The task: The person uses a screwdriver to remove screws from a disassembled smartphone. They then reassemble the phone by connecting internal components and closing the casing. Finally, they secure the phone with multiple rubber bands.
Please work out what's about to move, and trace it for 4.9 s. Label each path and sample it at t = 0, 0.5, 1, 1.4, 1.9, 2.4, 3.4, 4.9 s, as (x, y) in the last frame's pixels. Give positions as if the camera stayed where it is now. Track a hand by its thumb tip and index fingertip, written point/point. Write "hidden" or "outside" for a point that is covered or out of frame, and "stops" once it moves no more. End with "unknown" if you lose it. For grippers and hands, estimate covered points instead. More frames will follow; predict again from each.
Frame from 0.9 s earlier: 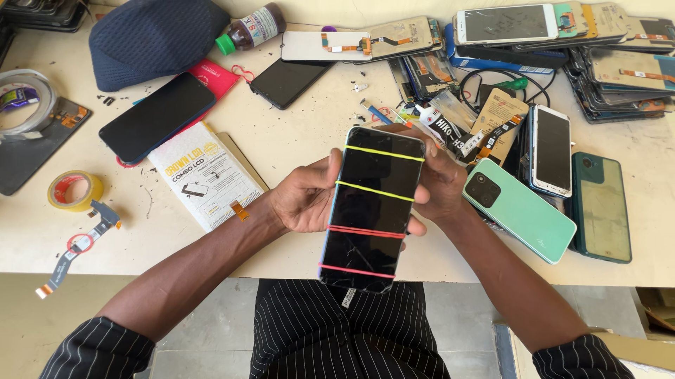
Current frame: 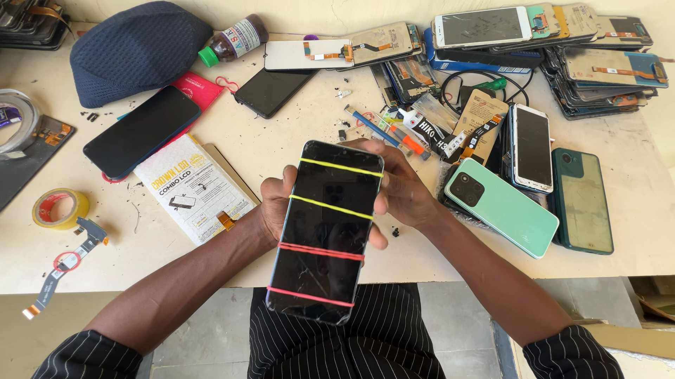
blue-purple smartphone with rubber bands: (326, 232) (348, 220) (349, 219) (349, 218) (350, 217) (350, 218) (356, 197) (340, 209)
left hand: (285, 173)/(375, 154) (317, 180)/(347, 180) (316, 190)/(321, 182) (317, 188)/(327, 178) (318, 185)/(320, 181) (316, 186)/(344, 170) (351, 156)/(358, 151) (274, 107)/(357, 122)
right hand: (381, 176)/(347, 155) (390, 166)/(370, 144) (391, 167)/(373, 145) (393, 167)/(369, 146) (392, 167)/(375, 143) (390, 164)/(363, 143) (387, 181)/(352, 169) (373, 212)/(349, 187)

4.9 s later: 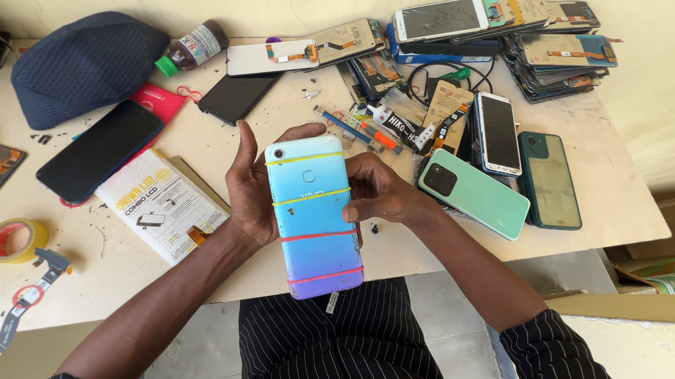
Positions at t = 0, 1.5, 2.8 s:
blue-purple smartphone with rubber bands: (314, 217) (319, 214) (343, 216)
left hand: (236, 120)/(323, 127) (240, 124)/(323, 130) (309, 167)/(315, 166)
right hand: (347, 217)/(322, 193) (353, 209)/(332, 192) (339, 225)/(303, 207)

